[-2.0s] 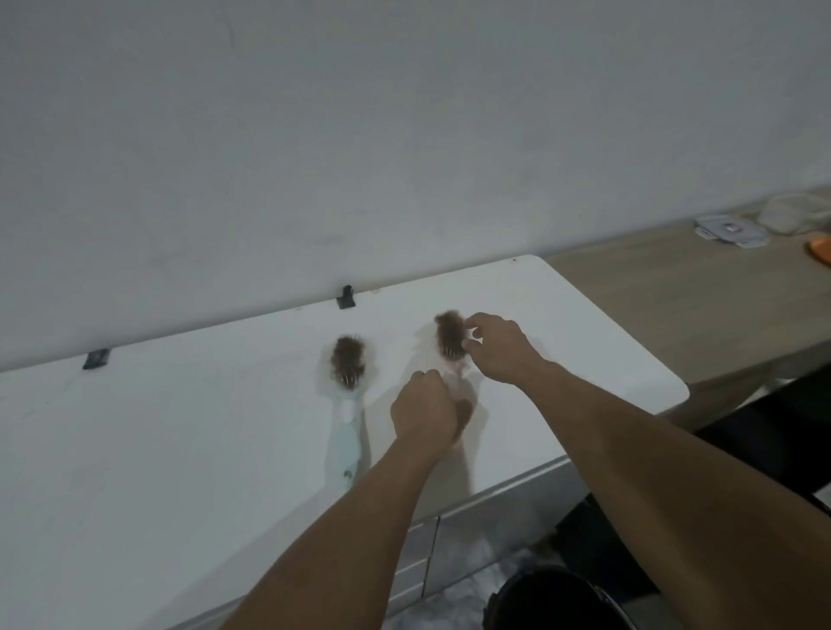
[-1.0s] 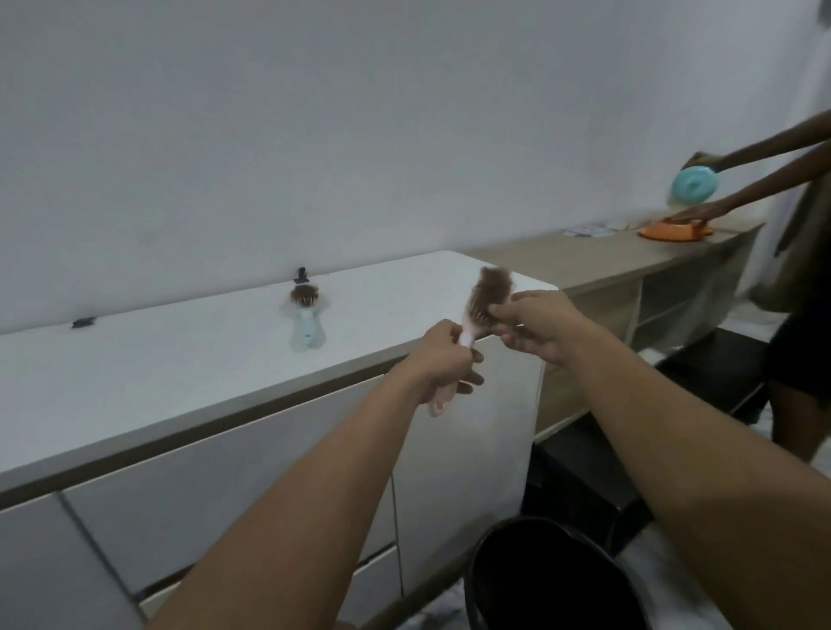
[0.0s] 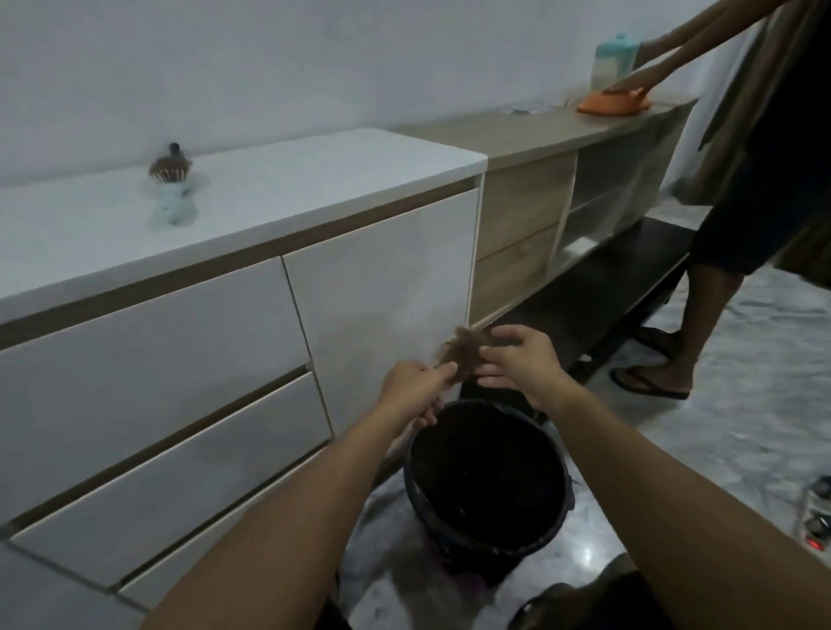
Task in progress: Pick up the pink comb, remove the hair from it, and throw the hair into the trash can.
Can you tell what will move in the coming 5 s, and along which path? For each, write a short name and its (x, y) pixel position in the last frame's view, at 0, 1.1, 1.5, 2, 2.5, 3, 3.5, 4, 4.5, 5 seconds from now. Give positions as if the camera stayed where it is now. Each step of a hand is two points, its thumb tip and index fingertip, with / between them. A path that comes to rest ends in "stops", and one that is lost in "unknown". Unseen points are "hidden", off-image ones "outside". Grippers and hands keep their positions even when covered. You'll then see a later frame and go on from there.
pink comb: (445, 379) (457, 451) (452, 452) (455, 455) (452, 446) (451, 442) (434, 437) (440, 425) (454, 417) (451, 435)
clump of brown hair: (466, 351) (481, 442) (478, 443) (483, 442) (478, 435) (476, 429) (494, 426) (488, 432) (477, 416) (474, 410)
left hand: (453, 362)/(443, 385) (473, 449)/(456, 468) (465, 449)/(449, 472) (466, 448)/(452, 471) (463, 444)/(457, 465) (462, 439)/(457, 462) (436, 432)/(435, 458) (446, 418)/(444, 437) (459, 412)/(456, 429) (456, 421)/(455, 436)
right hand: (480, 353)/(488, 336) (506, 433)/(500, 430) (504, 427)/(497, 424) (502, 434)/(488, 425) (492, 434)/(484, 418) (485, 437)/(483, 414) (527, 421)/(523, 416) (524, 441)/(519, 422) (486, 433)/(490, 420) (477, 427)/(477, 405)

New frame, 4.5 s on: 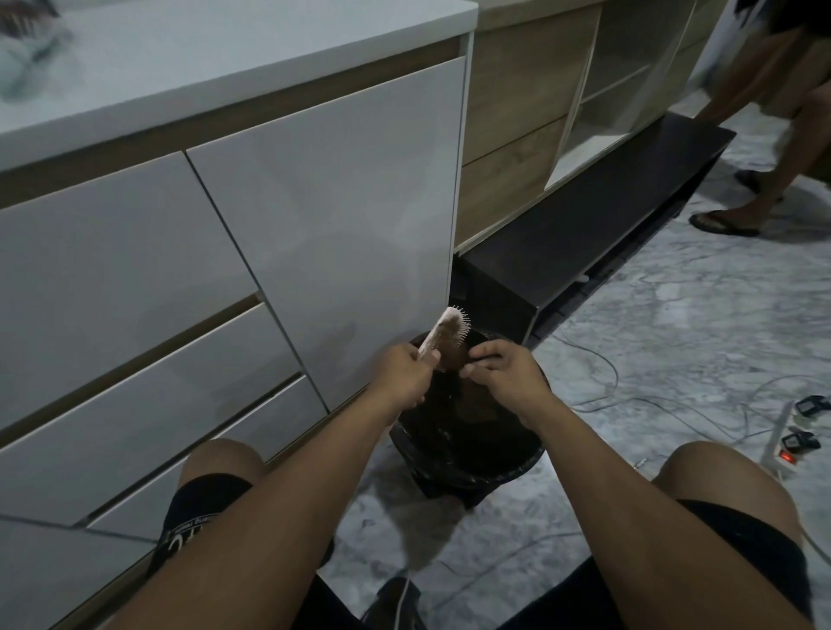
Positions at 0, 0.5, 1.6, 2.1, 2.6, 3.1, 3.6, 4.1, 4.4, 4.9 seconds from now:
pink comb: (427, 353) (425, 372) (424, 375) (421, 375) (415, 362) (432, 360) (421, 358) (423, 361) (414, 359) (442, 357)
clump of brown hair: (453, 353) (449, 346) (454, 348) (454, 349) (453, 347) (461, 356) (460, 352) (458, 365) (470, 362) hidden
left hand: (434, 348)/(430, 366) (430, 357)/(430, 372) (430, 353)/(431, 370) (425, 352)/(425, 370) (417, 344)/(419, 361) (438, 360)/(439, 371) (423, 355)/(424, 365) (430, 357)/(429, 367) (413, 355)/(414, 364) (440, 362)/(446, 365)
right hand: (463, 370)/(469, 356) (453, 364)/(454, 339) (469, 371)/(470, 339) (471, 359)/(469, 354) (483, 368)/(480, 345) (467, 354)/(471, 352) (467, 359)/(473, 348) (464, 377)/(471, 374) (484, 371)/(489, 371) (455, 370)/(483, 325)

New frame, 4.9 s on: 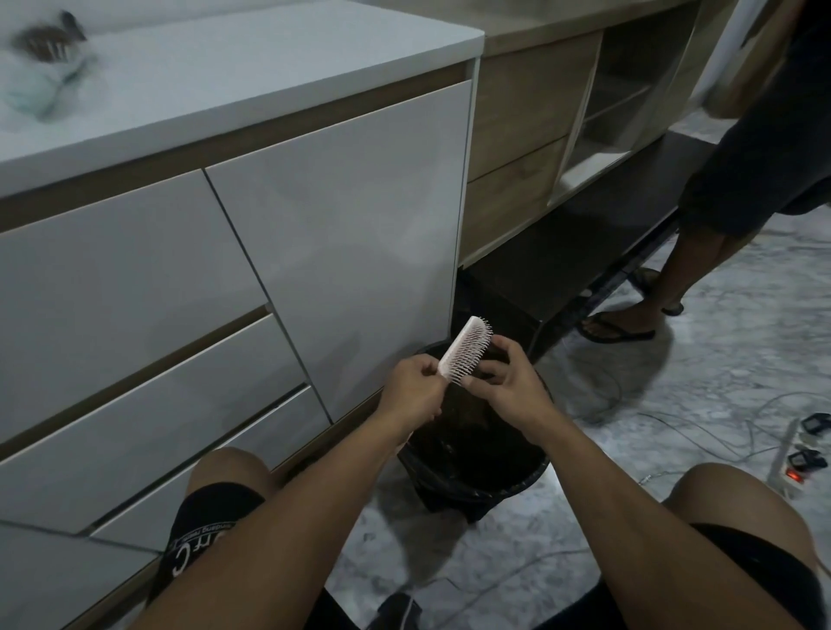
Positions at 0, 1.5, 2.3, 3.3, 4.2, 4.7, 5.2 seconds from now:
pink comb: (447, 370) (429, 380) (454, 397) (462, 397) (468, 392) (454, 390) (444, 398)
left hand: (445, 375)/(451, 378) (427, 390)/(429, 384) (454, 411)/(464, 393) (459, 408)/(467, 397) (463, 400)/(466, 388) (451, 386)/(458, 395) (440, 392)/(450, 400)
right hand: (460, 383)/(487, 339) (484, 366)/(481, 358) (462, 375)/(463, 366) (523, 337)/(522, 347) (526, 343)/(527, 352) (505, 353)/(502, 353) (483, 370)/(473, 361)

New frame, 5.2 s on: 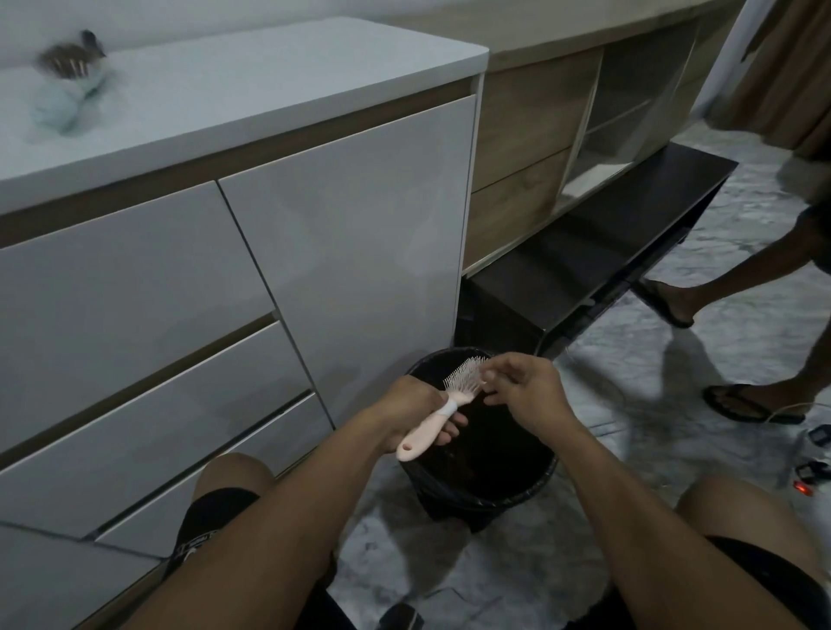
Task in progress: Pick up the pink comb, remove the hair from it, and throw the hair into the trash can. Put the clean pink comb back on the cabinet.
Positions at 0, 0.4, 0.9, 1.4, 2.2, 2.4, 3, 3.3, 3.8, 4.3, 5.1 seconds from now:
pink comb: (448, 405) (446, 408) (455, 414) (445, 407) (449, 394) (436, 370) (378, 245) (323, 151) (191, 19) (192, 62) (197, 84)
left hand: (444, 399)/(454, 407) (445, 406)/(456, 412) (451, 431)/(470, 419) (438, 419)/(452, 412) (439, 416)/(464, 389) (419, 397)/(444, 365) (355, 274)/(363, 239) (307, 171)/(300, 151) (179, 65)/(163, 54) (171, 60)/(168, 88) (47, 85)/(29, 90)
right hand: (488, 377)/(477, 368) (479, 381)/(473, 375) (464, 385)/(470, 380) (494, 408)/(481, 374) (487, 360)/(495, 352) (494, 335)/(495, 332) (422, 208)/(418, 191) (354, 89)/(382, 71) outside (201, 24)/(214, 34) (66, 17)/(81, 31)

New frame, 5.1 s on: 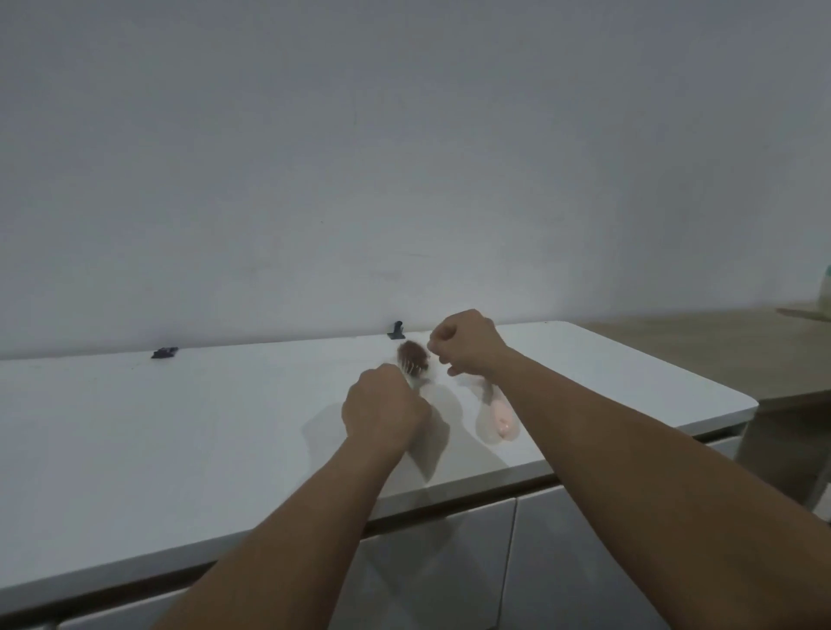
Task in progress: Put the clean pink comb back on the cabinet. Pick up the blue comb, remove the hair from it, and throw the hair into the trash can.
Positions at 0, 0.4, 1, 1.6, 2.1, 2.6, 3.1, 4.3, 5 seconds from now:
light blue comb: (410, 387) (405, 392) (552, 429) outside outside outside outside outside outside
clump of brown hair: (413, 356) (414, 347) (580, 348) outside outside outside outside outside outside
left hand: (414, 393)/(398, 391) (410, 410)/(400, 409) (593, 451)/(576, 430) outside outside outside outside outside outside
right hand: (433, 345)/(434, 350) (424, 354)/(431, 343) (603, 380)/(597, 366) outside outside outside outside outside outside

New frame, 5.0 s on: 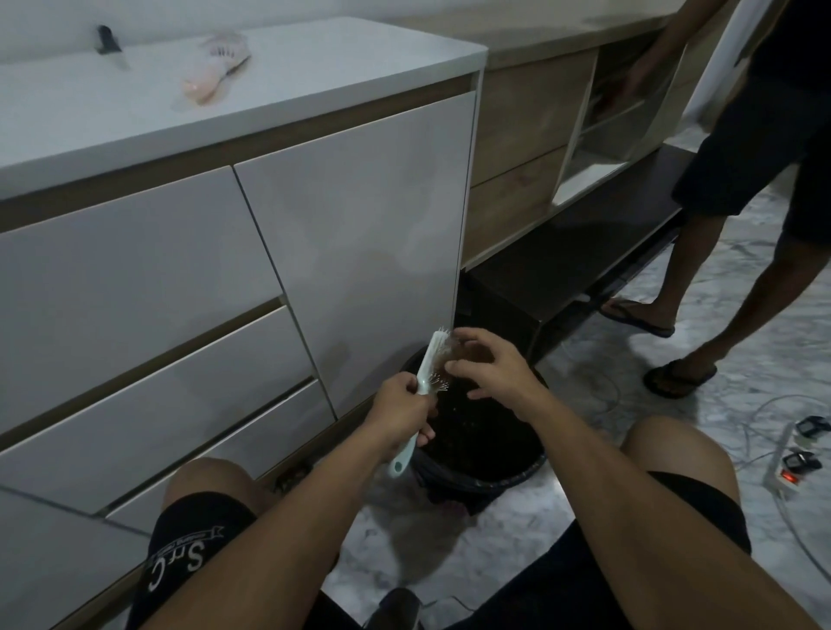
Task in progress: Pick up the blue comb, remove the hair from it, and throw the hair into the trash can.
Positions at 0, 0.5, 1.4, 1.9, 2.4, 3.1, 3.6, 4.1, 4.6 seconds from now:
light blue comb: (421, 394) (416, 401) (416, 392) (414, 391) (427, 380) (429, 381) (429, 387) (438, 385) (459, 375)
clump of brown hair: (449, 360) (478, 351) (446, 367) (450, 362) (458, 364) (498, 368) (503, 388) hidden hidden
left hand: (431, 397)/(430, 394) (416, 408)/(414, 408) (433, 371)/(422, 397) (431, 365)/(421, 392) (425, 383)/(430, 382) (430, 390)/(430, 382) (431, 401)/(432, 389) (441, 397)/(441, 384) (466, 396)/(459, 372)
right hand: (450, 366)/(451, 335) (495, 345)/(492, 343) (464, 358)/(463, 357) (492, 347)/(493, 325) (463, 369)/(455, 363) (507, 375)/(497, 366) (507, 384)/(509, 377) (501, 359)/(503, 353) (472, 355)/(488, 346)

